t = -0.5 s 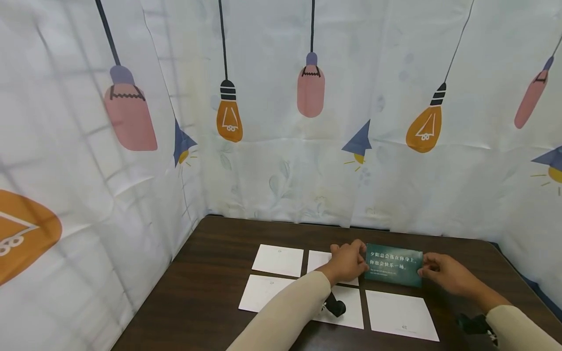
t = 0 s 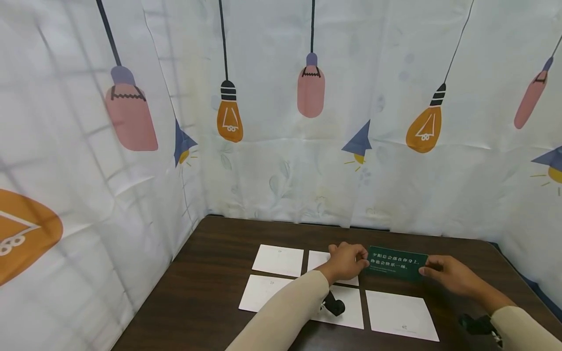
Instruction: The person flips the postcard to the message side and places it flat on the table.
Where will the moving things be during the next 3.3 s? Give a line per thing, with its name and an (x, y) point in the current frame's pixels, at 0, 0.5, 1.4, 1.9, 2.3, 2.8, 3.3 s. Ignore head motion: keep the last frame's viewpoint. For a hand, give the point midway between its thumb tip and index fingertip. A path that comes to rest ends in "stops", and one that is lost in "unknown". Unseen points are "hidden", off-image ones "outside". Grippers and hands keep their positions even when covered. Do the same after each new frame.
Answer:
right hand: (417, 276) (419, 277) (413, 276) (408, 275) (405, 276) (403, 278) (403, 281)

